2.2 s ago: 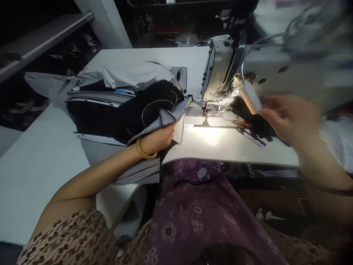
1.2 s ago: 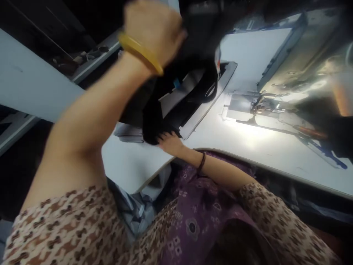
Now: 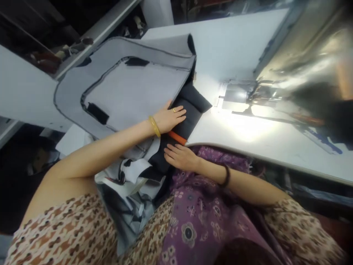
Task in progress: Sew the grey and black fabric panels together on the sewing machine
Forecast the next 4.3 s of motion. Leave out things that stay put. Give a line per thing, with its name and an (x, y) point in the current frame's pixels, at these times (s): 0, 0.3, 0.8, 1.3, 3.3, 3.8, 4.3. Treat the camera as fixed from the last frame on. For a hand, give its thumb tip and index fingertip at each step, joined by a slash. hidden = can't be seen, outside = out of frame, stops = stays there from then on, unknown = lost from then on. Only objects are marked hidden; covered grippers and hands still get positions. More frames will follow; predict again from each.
large grey and black fabric cover with orange stripe: (135, 99) (139, 91) (147, 90) (146, 86) hidden hidden (139, 99)
long grey fabric strip with black edge: hidden hidden hidden hidden outside outside (244, 132)
left hand: (177, 119)/(185, 119) (194, 106)/(203, 101) (191, 154)/(184, 152) (208, 163)/(197, 161) unknown
right hand: (171, 157)/(166, 155) (204, 141)/(197, 141) (201, 150)/(198, 139) (196, 155)/(191, 152) outside outside (250, 168)/(246, 147)

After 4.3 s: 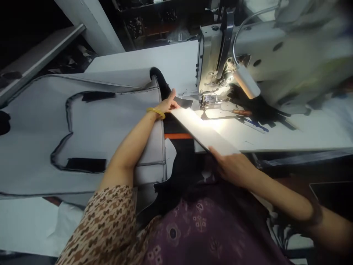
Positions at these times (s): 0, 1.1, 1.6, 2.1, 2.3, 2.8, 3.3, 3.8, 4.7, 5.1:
large grey and black fabric cover with orange stripe: (94, 132) (105, 121) (106, 120) (111, 114) (112, 112) (115, 110) (119, 107) (115, 114) (126, 118) (133, 117)
long grey fabric strip with black edge: (205, 134) (160, 160) (164, 160) (167, 155) (167, 155) (167, 153) (168, 152) (169, 152) (176, 156) (183, 158)
left hand: (177, 96)/(181, 110) (185, 101)/(181, 102) (188, 105)/(184, 106) (189, 102)/(185, 101) (188, 101)/(186, 100) (187, 103)/(182, 103) (188, 104)/(186, 103) (186, 106)/(187, 107) (194, 111)/(191, 111) (202, 112)/(199, 110)
right hand: (218, 164)/(211, 147) (190, 128)/(186, 127) unknown

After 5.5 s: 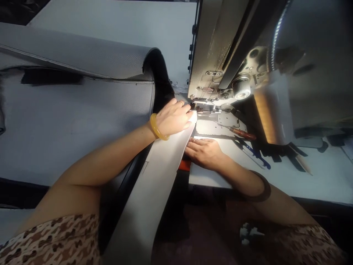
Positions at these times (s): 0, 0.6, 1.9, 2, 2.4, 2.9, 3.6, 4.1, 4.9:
left hand: (190, 120)/(188, 115) (189, 118)/(188, 116) (186, 111)/(189, 113) (189, 109)/(189, 111) (189, 111)/(188, 115) (186, 109)/(191, 114) (186, 109)/(187, 107) (188, 108)/(183, 108) (185, 119)/(187, 118)
right hand: (189, 146)/(186, 149) (190, 146)/(185, 149) (188, 149)/(182, 150) (189, 149)/(181, 150) (189, 148)/(183, 151) (188, 149)/(182, 150) (190, 146)/(187, 141) (186, 149)/(186, 141) (189, 145)/(189, 141)

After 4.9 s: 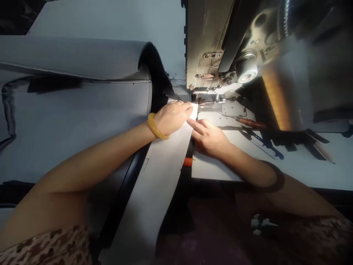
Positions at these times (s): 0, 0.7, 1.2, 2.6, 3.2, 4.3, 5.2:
long grey fabric strip with black edge: (154, 175) (157, 173) (156, 173) (157, 173) (157, 173) (163, 161) (160, 167)
left hand: (187, 113)/(189, 112) (188, 111)/(192, 109) (188, 111)/(191, 111) (189, 120)/(188, 119) (188, 117)/(187, 119) (189, 110)/(189, 112) (186, 126)/(181, 128)
right hand: (192, 139)/(192, 136) (195, 136)/(193, 137) (196, 136)/(193, 137) (194, 135)/(191, 135) (194, 133)/(188, 131) (197, 127)/(194, 130) (268, 117)/(263, 120)

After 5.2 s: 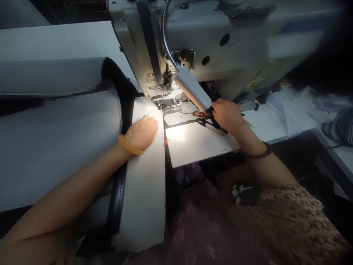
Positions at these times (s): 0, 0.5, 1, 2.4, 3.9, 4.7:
large grey and black fabric cover with orange stripe: (55, 144) (55, 144) (55, 144) (55, 144) (42, 142) (45, 149)
long grey fabric strip with black edge: (142, 169) (143, 170) (143, 170) (147, 165) (149, 160) (150, 157)
short black elastic loop: hidden (216, 110) (149, 126) (146, 103) (147, 101) (149, 101)
left hand: (156, 127)/(153, 130) (140, 142)/(145, 154) (155, 119)/(162, 119) (155, 113)/(156, 116) (160, 116)/(159, 118) (152, 145)/(162, 136)
right hand: (212, 107)/(211, 110) (214, 111)/(213, 111) (162, 137)/(164, 139) (169, 142)/(163, 140) (168, 139)/(162, 139) (173, 152)/(169, 151)

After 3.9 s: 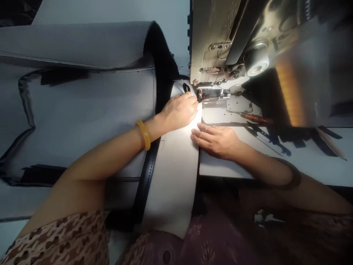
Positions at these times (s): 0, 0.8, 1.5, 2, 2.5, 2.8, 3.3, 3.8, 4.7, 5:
large grey and black fabric cover with orange stripe: (83, 118) (83, 119) (86, 113) (86, 119) (87, 114) (88, 112) (91, 102) (96, 94) (95, 94) (93, 94)
long grey fabric strip with black edge: (173, 156) (174, 153) (177, 152) (178, 152) (179, 150) (180, 145) (181, 133) (180, 131) (182, 122) (182, 118)
left hand: (197, 109)/(193, 111) (180, 142)/(194, 135) (190, 145)/(196, 131) (191, 147)/(197, 138) (192, 143)/(198, 135) (193, 134)/(198, 128) (195, 121)/(197, 117) (194, 118)/(197, 117) (194, 111)/(193, 112) (196, 120)/(196, 115)
right hand: (201, 141)/(192, 138) (204, 158)/(198, 155) (201, 160)/(196, 158) (202, 161)/(198, 162) (203, 159)/(197, 159) (204, 151)/(198, 150) (204, 136)/(195, 135) (205, 131)/(197, 132) (205, 125)/(196, 124) (205, 142)/(203, 146)

